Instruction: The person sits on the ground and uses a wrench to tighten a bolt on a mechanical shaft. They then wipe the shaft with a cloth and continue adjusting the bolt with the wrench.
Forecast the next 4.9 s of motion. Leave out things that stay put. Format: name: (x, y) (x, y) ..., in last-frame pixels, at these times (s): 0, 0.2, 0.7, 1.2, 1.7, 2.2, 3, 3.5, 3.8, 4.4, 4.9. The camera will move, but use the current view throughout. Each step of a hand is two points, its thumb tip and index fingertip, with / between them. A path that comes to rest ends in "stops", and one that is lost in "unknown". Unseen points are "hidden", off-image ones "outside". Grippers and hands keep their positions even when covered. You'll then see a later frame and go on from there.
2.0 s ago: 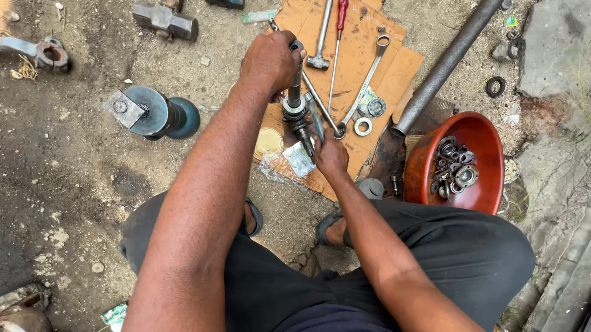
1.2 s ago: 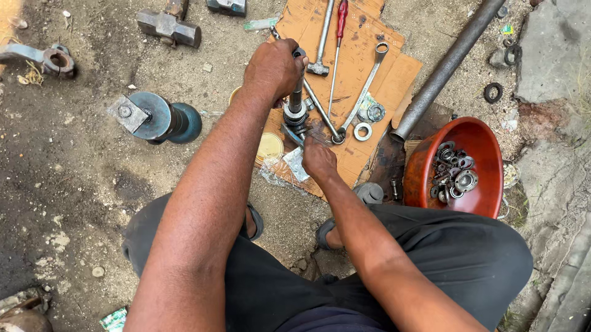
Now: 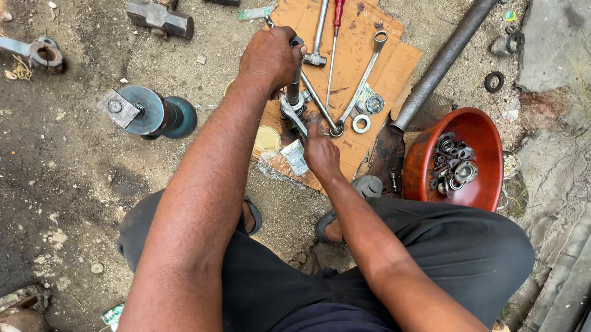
steel spindle shaft: (293, 94) (291, 94) (291, 93) (295, 94) (295, 98) (315, 89) (304, 92) (301, 90) (304, 88) (306, 84) (299, 88)
blue steel chisel: (295, 120) (295, 123) (308, 144) (329, 156) stops
metal bearing ring: (374, 104) (374, 104) (374, 104) (374, 104) (374, 104) (374, 104) (374, 104) (374, 104) (373, 102) (385, 91) (322, 44)
dirty red cloth: (275, 94) (274, 94) (272, 93) (275, 94) (275, 97) (249, 86) hidden hidden hidden (269, 105) (268, 101)
left hand: (304, 50)/(290, 42) (300, 47)/(288, 40) (299, 49)/(286, 44) (303, 50)/(291, 42) (306, 51)/(294, 34) (279, 33)/(266, 18) (284, 43)/(291, 31) (293, 66)/(294, 44) (287, 71)/(288, 44) (289, 71)/(293, 41) (294, 64)/(284, 38)
right hand: (308, 141)/(311, 134) (306, 140)/(310, 134) (307, 160)/(318, 153) (324, 168)/(336, 163) (285, 83)/(292, 67) (325, 69)/(332, 58) (302, 77)/(318, 66) (306, 94)/(321, 81) (366, 110)/(379, 92) (372, 92)/(385, 85) (319, 63)/(321, 34)

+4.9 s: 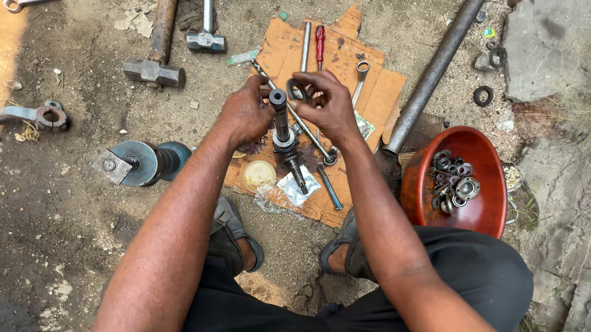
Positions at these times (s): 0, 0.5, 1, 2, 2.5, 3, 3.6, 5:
steel spindle shaft: (282, 130) (278, 132) (280, 128) (282, 124) (284, 122) (284, 125) (286, 126) (292, 165)
metal bearing ring: (297, 90) (276, 97) (280, 137) (282, 133) (284, 132) (285, 135) (287, 135) hidden
dirty red cloth: (253, 145) (258, 135) (238, 141) hidden hidden hidden hidden hidden
left hand: (274, 110)/(264, 86) (269, 109)/(270, 90) (249, 112)/(251, 89) (298, 141)/(278, 123) (296, 141)/(274, 121) (295, 147)/(280, 126) (294, 145)/(277, 125) (294, 166)/(278, 146)
right hand: (296, 107)/(296, 80) (280, 115)/(267, 83) (277, 108)/(273, 89) (276, 106)/(275, 84) (283, 106)/(279, 87) (283, 107)/(279, 86) (285, 106)/(284, 85) (315, 127)/(309, 114)

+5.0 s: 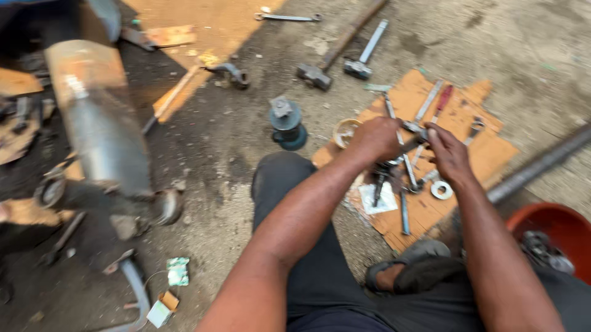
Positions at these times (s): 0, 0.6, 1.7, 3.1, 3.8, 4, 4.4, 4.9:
dirty red cloth: hidden hidden (391, 152) (493, 173) (554, 164) (526, 174) (539, 174) (523, 192)
left hand: (408, 144)/(399, 129) (399, 153)/(414, 120) (419, 120)/(414, 114) (409, 126)/(404, 110) (403, 124)/(404, 110) (403, 123)/(402, 110) (409, 120)/(403, 105) (410, 122)/(405, 107)
right hand: (431, 132)/(428, 125) (445, 126)/(437, 116) (396, 152)/(417, 127) (505, 181)/(515, 168) (547, 176)/(555, 154) (544, 177)/(549, 159) (558, 181)/(575, 176) (543, 185)/(545, 170)

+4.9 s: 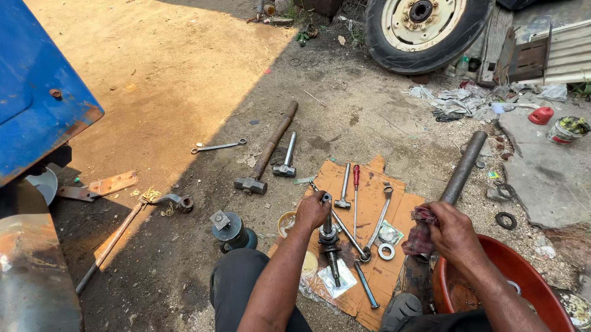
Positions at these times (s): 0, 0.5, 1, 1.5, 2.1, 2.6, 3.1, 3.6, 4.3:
dirty red cloth: (421, 232) (427, 227) (424, 234) (419, 222) (416, 223) (450, 213) (480, 213) (477, 211) (472, 212)
right hand: (429, 223)/(424, 212) (427, 214)/(436, 202) (421, 217)/(433, 224) (430, 220)/(424, 209) (422, 217)/(436, 224) (461, 205)/(472, 216) (497, 204)/(503, 220) (493, 204)/(500, 218) (486, 205)/(493, 215)

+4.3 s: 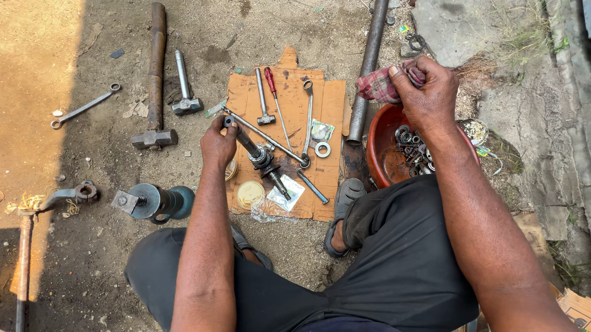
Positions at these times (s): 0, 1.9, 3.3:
steel spindle shaft: (255, 152) (238, 170) (282, 129)
dirty red cloth: (383, 84) (276, 138) (311, 98)
left hand: (235, 124)/(224, 116) (251, 116)/(243, 107) (222, 159)/(216, 144)
right hand: (395, 71)/(403, 80) (254, 133)/(257, 123) (298, 74)/(300, 82)

